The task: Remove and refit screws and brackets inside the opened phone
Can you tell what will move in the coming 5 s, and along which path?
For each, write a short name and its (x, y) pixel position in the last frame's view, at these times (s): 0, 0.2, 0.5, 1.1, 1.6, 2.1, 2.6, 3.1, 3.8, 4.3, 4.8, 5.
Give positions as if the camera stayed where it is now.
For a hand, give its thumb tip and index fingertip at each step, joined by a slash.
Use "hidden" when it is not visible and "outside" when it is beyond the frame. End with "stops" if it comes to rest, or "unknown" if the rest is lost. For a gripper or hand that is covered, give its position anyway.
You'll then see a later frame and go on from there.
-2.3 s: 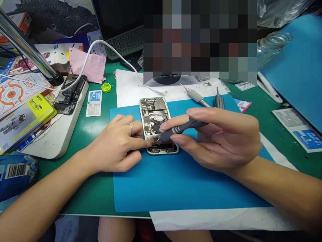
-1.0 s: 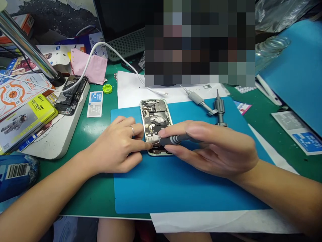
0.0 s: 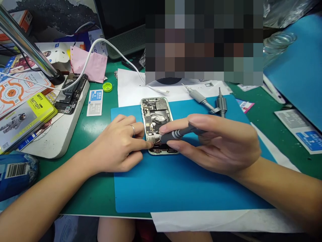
gray precision screwdriver with striped grip: (180, 133) (180, 132) (180, 130) (178, 135) (176, 135) (177, 134) (177, 133) (177, 134) (198, 125) (193, 135) (182, 144) (163, 142)
left hand: (141, 147)/(153, 148) (141, 147)/(153, 149) (142, 147)/(153, 148) (141, 148)/(152, 149) (142, 148)/(153, 147) (143, 149)/(152, 146) (143, 149)/(150, 147) (143, 149)/(150, 148) (140, 142)/(152, 138) (131, 126)/(141, 120) (122, 118)/(128, 117) (121, 116)/(127, 117)
right hand: (169, 143)/(193, 118) (167, 141)/(190, 117) (168, 141)/(191, 116) (168, 144)/(189, 121) (172, 143)/(189, 123) (172, 140)/(187, 120) (172, 139)/(189, 117) (170, 143)/(190, 120) (181, 132)/(224, 100) (176, 141)/(204, 130) (174, 146)/(183, 157) (165, 147)/(164, 151)

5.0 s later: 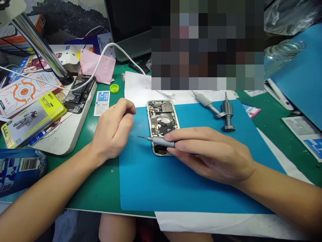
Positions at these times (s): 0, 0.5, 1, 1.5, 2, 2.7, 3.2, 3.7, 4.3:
gray precision screwdriver with striped grip: (170, 143) (159, 139) (159, 138) (184, 137) (191, 136) (224, 118) (215, 121) (215, 126) (223, 125)
left hand: (129, 116)/(135, 118) (133, 118)/(137, 121) (137, 121)/(141, 124) (159, 138)/(158, 130) (173, 151)/(169, 144) (165, 143)/(160, 133) (163, 140)/(161, 136) (160, 139)/(158, 139) (157, 137)/(154, 137)
right hand: (172, 148)/(171, 151) (167, 145)/(160, 146) (166, 143)/(160, 143) (172, 142)/(175, 130) (182, 149)/(224, 116) (203, 129)/(278, 89) (198, 131)/(265, 91) unknown

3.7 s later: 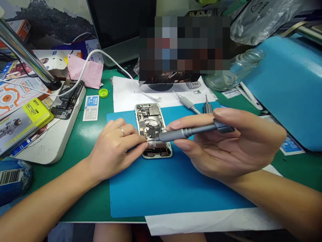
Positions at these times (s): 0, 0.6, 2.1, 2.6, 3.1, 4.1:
gray precision screwdriver with striped grip: (189, 132) (194, 130) (183, 133) (183, 134) (182, 134) (189, 132)
right hand: (171, 141)/(219, 107) (175, 138)/(232, 111) (167, 142)/(199, 113) (168, 143)/(199, 116) (169, 142)/(198, 115) (171, 140)/(211, 111)

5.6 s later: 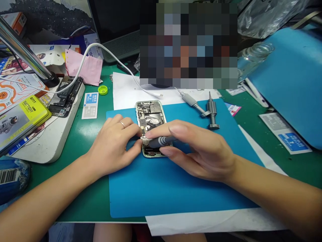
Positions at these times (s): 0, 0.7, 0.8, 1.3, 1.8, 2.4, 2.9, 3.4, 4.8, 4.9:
gray precision screwdriver with striped grip: (162, 141) (152, 141) (157, 145) (155, 144) (159, 136) hidden hidden hidden (163, 145) (165, 146)
left hand: (140, 139)/(137, 141) (141, 140)/(137, 139) (140, 139)/(136, 140) (140, 138)/(136, 140) (139, 137)/(135, 140) (140, 136)/(134, 141) (140, 135)/(134, 140) (141, 138)/(137, 133) (137, 139)/(141, 111) (137, 138)/(141, 112)
right hand: (162, 150)/(171, 125) (155, 148)/(139, 135) (163, 150)/(149, 133) (168, 155)/(158, 130) (192, 162)/(154, 133) (161, 148)/(146, 143) (161, 151)/(147, 145) (158, 151)/(145, 148) (157, 152)/(157, 142) (158, 152)/(157, 141)

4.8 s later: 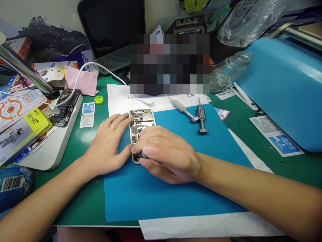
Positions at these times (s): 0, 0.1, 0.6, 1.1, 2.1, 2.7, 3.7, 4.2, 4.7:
gray precision screwdriver with striped grip: (145, 154) (145, 156) (154, 149) (157, 146) (155, 147) (155, 147) (155, 144) stops
left hand: (131, 146)/(135, 120) (131, 145)/(135, 121) (136, 149)/(136, 122) (141, 173)/(137, 122) unknown
right hand: (144, 159)/(134, 154) (144, 160)/(134, 152) (146, 157)/(156, 136) (147, 155)/(161, 134) (147, 155)/(147, 133) (147, 155)/(151, 134) (147, 154)/(154, 132) (146, 155)/(147, 131) (147, 154)/(154, 133)

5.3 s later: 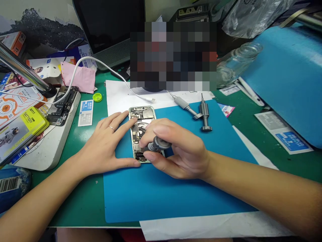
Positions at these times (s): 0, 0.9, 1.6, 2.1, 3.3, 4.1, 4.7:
gray precision screwdriver with striped grip: (157, 145) hidden (186, 119) (185, 119) (177, 118) (160, 117) (157, 123)
opened white phone chassis: (143, 131) (143, 131) (143, 131) (143, 131) (143, 131) (146, 137) (145, 143)
left hand: (141, 165)/(137, 119) (142, 170)/(135, 116) (171, 228)/(179, 184) (173, 230)/(176, 181) (172, 234)/(176, 183) (170, 229)/(180, 187) (174, 229)/(187, 198)

